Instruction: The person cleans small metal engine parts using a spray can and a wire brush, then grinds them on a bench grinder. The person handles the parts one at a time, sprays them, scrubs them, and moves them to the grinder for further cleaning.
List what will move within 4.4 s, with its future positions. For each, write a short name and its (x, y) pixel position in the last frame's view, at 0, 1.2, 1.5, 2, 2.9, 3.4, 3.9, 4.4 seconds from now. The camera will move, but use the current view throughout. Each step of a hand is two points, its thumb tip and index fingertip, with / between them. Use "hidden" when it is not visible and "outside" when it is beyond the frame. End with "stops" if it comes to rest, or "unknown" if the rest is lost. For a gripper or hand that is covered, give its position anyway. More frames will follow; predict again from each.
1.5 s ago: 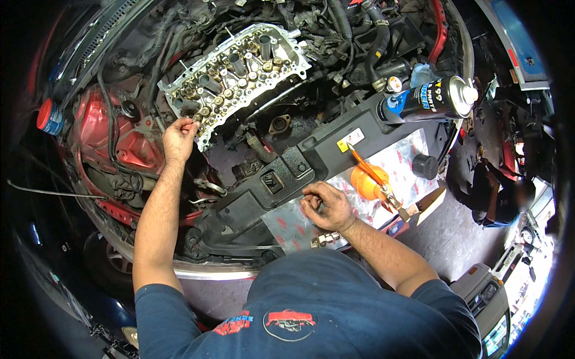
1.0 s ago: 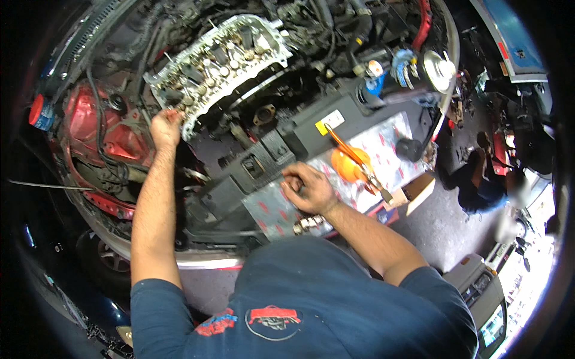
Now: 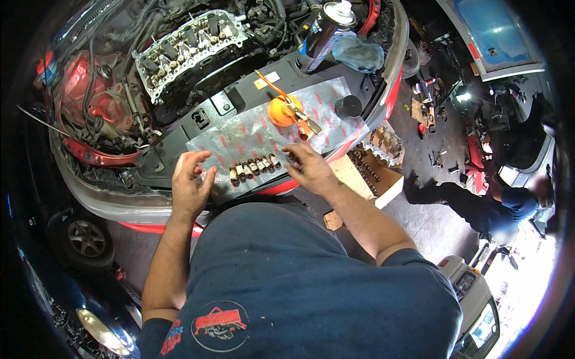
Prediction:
small metal rocker arm: hidden (241, 264) (254, 348) outside outside outside stops
strip of masking tape: hidden (240, 262) (256, 346) outside outside outside outside hidden
left hand: (213, 170)/(208, 155) (240, 268)/(233, 262) (262, 350)/(251, 348) outside outside outside stops
right hand: (288, 165)/(284, 150) (246, 269)/(238, 259) (263, 347)/(253, 343) outside outside outside stops

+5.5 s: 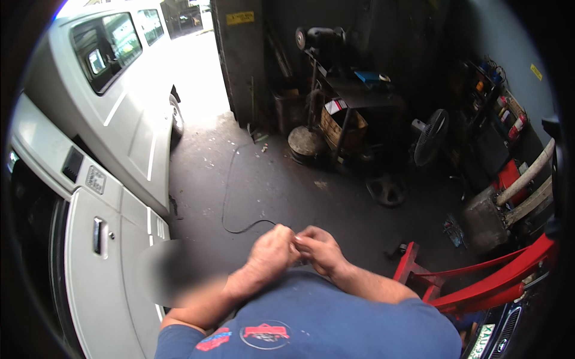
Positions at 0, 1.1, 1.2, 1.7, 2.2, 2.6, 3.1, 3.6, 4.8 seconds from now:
small metal rocker arm: (296, 242) (276, 120) (274, 115) (281, 101) (291, 89) (288, 84) (286, 85) (291, 86) hidden
left hand: (291, 245)/(289, 238) (268, 98)/(268, 99) (268, 94)/(268, 94) (278, 76)/(278, 76) (281, 70)/(281, 70) (279, 65)/(280, 65) (282, 73)/(281, 74) (286, 77)/(287, 79) (291, 65)/(293, 65)
right hand: (297, 236)/(297, 238) (272, 90)/(271, 90) (272, 88)/(271, 90) (285, 76)/(281, 77) (293, 65)/(289, 66) (289, 64)/(287, 63) (287, 67)/(284, 66) (289, 71)/(286, 74) (300, 50)/(300, 53)

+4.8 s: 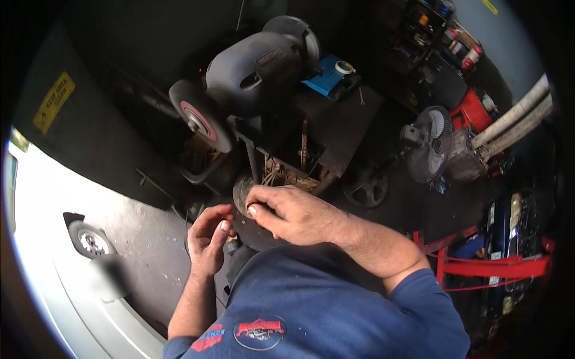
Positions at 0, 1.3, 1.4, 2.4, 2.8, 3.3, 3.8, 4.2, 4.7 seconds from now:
small metal rocker arm: hidden (249, 173) (247, 173) hidden hidden (251, 250) (263, 247) (245, 274) (218, 323)
left hand: (228, 223)/(226, 207) (235, 161)/(239, 165) (233, 162)/(237, 166) (215, 257)/(216, 257) (234, 303)/(236, 300) (276, 288)/(277, 287) (299, 290)/(301, 289) (275, 287)/(276, 284) (240, 321)/(233, 318)
right hand: (247, 214)/(248, 212) (251, 155)/(250, 158) (249, 155)/(248, 160) (298, 174)/(302, 185) (287, 219)/(295, 226) (289, 247)/(291, 245) (271, 246)/(269, 242) (263, 270)/(257, 269) (244, 319)/(231, 315)

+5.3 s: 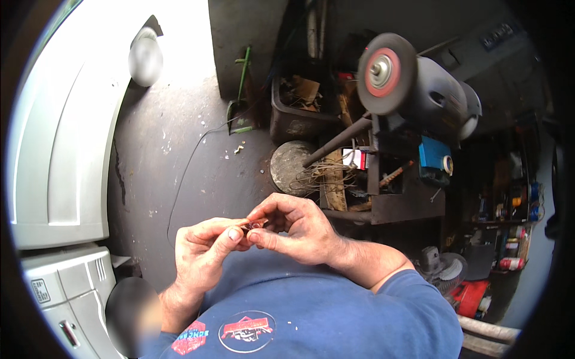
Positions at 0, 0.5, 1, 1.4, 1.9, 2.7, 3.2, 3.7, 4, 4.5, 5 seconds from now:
small metal rocker arm: (252, 227) (320, 216) (328, 169) (326, 138) (350, 127) (343, 120) (339, 116) (337, 114) (350, 133) (344, 125) (351, 139)
left hand: (234, 230)/(243, 222) (317, 214)/(317, 208) (326, 173)/(328, 159) (320, 134)/(324, 129) (352, 120)/(349, 122) (349, 117)/(347, 117) (344, 113)/(342, 113) (342, 112)/(340, 112) (348, 130)/(347, 128) (351, 114)/(347, 119) (346, 136)/(347, 129)
right hand: (257, 240)/(247, 219) (342, 221)/(328, 207) (348, 165)/(338, 169) (339, 145)/(337, 133) (365, 128)/(362, 127) (363, 126)/(356, 120) (355, 122)/(350, 116) (354, 121)/(348, 116) (362, 142)/(361, 134) (364, 125)/(356, 121) (366, 140)/(362, 134)

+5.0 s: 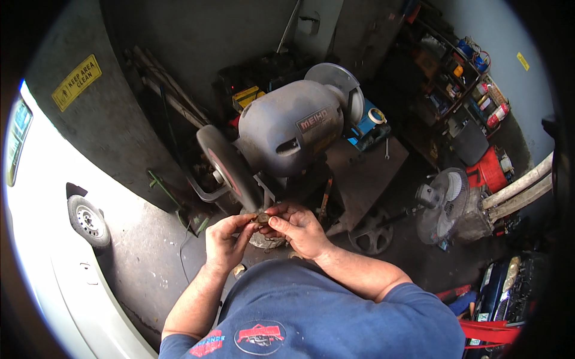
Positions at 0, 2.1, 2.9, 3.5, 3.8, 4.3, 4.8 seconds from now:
small metal rocker arm: (261, 219) (262, 217) (254, 212) (259, 218) (257, 217) (255, 213) (247, 210)
left hand: (255, 224)/(251, 217) (255, 225)/(254, 219) (250, 215)/(251, 212) (253, 223)/(254, 216) (253, 221)/(252, 217) (249, 217)/(248, 212) (246, 216)/(243, 212)
right hand: (270, 219)/(265, 211) (265, 225)/(260, 215) (260, 215)/(255, 211) (264, 226)/(263, 211) (269, 219)/(262, 207) (266, 212)/(256, 207) (258, 208)/(250, 210)

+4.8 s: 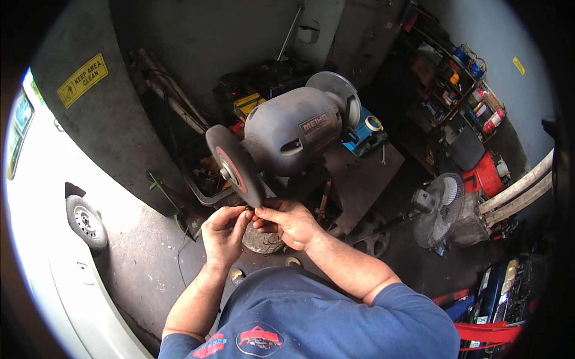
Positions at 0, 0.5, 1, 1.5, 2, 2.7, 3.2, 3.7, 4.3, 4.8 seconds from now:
small metal rocker arm: (250, 209) (264, 210) (255, 209) (251, 209) (249, 219) (246, 210) (242, 216) (252, 227) (242, 211) (240, 208)
left hand: (249, 214)/(245, 211) (259, 217)/(256, 213) (250, 212)/(249, 211) (248, 213)/(246, 210) (242, 225)/(240, 221) (242, 212)/(241, 211) (240, 225)/(236, 219) (252, 236)/(243, 221) (243, 217)/(236, 209) (242, 212)/(237, 206)
right hand: (260, 207)/(252, 209) (266, 213)/(262, 204) (269, 207)/(260, 204) (266, 206)/(256, 205) (264, 217)/(258, 212) (258, 206)/(251, 206) (257, 213)/(250, 211) (262, 232)/(258, 218) (253, 212)/(246, 208) (253, 211)/(247, 208)

